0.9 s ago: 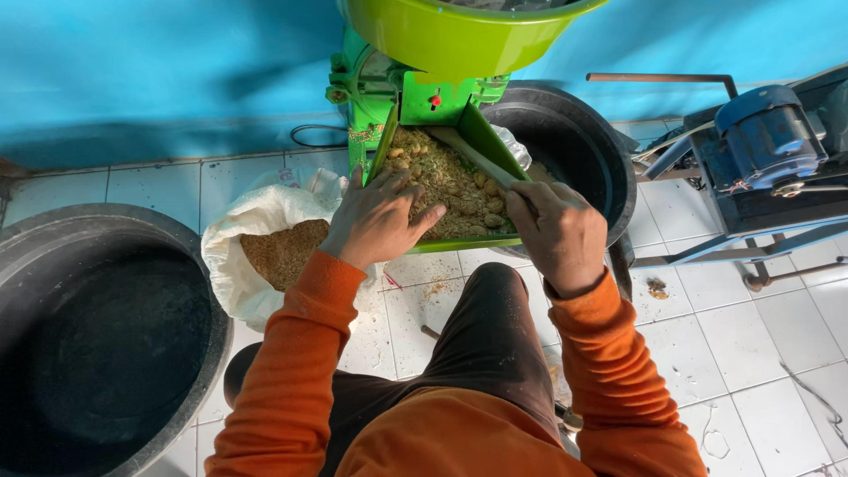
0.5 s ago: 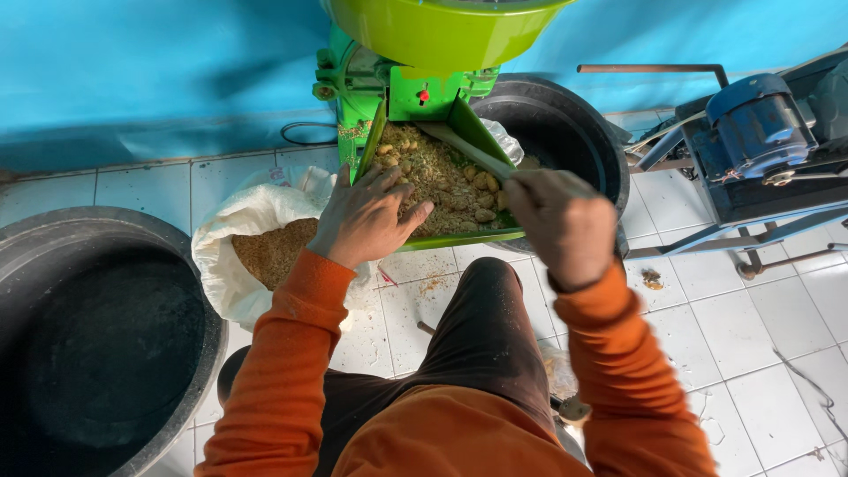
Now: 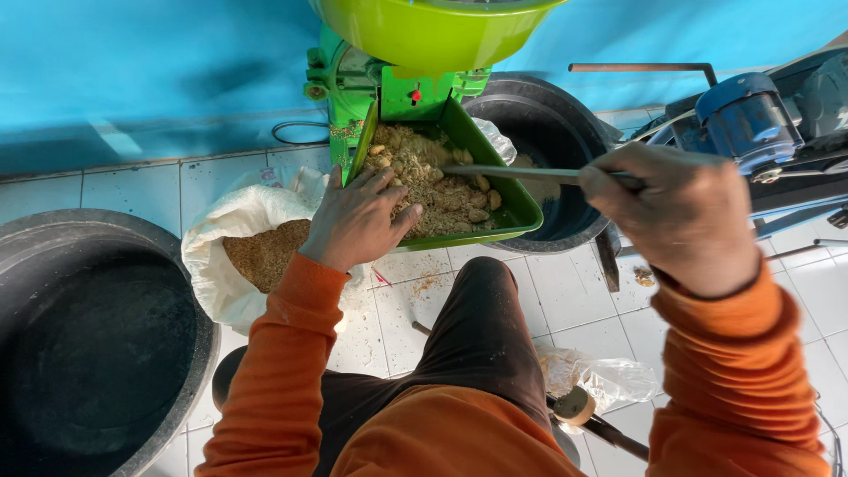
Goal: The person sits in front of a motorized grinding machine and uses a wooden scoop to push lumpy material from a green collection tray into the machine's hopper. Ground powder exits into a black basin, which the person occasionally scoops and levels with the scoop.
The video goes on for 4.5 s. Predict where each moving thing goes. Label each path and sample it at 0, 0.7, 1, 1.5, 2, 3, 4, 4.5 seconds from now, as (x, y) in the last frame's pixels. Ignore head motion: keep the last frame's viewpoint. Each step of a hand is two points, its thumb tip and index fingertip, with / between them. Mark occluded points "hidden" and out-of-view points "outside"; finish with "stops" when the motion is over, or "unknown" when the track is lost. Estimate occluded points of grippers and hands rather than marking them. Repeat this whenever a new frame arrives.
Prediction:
wooden scoop: (533, 174) (499, 179) (491, 177) (468, 161) (460, 153) (515, 184) (474, 169) (531, 177)
left hand: (417, 209)/(401, 190) (415, 211)/(401, 192) (414, 212)/(401, 191) (404, 209)/(395, 194) (388, 202)/(382, 183) (372, 203)/(372, 178) (395, 209)/(391, 189) (393, 210)/(391, 190)
right hand: (585, 171)/(591, 173) (529, 196)/(537, 195) (519, 201)/(529, 198) (487, 191)/(498, 186) (464, 180)/(478, 178) (513, 197)/(548, 196) (492, 196)/(506, 192) (573, 194)/(595, 199)

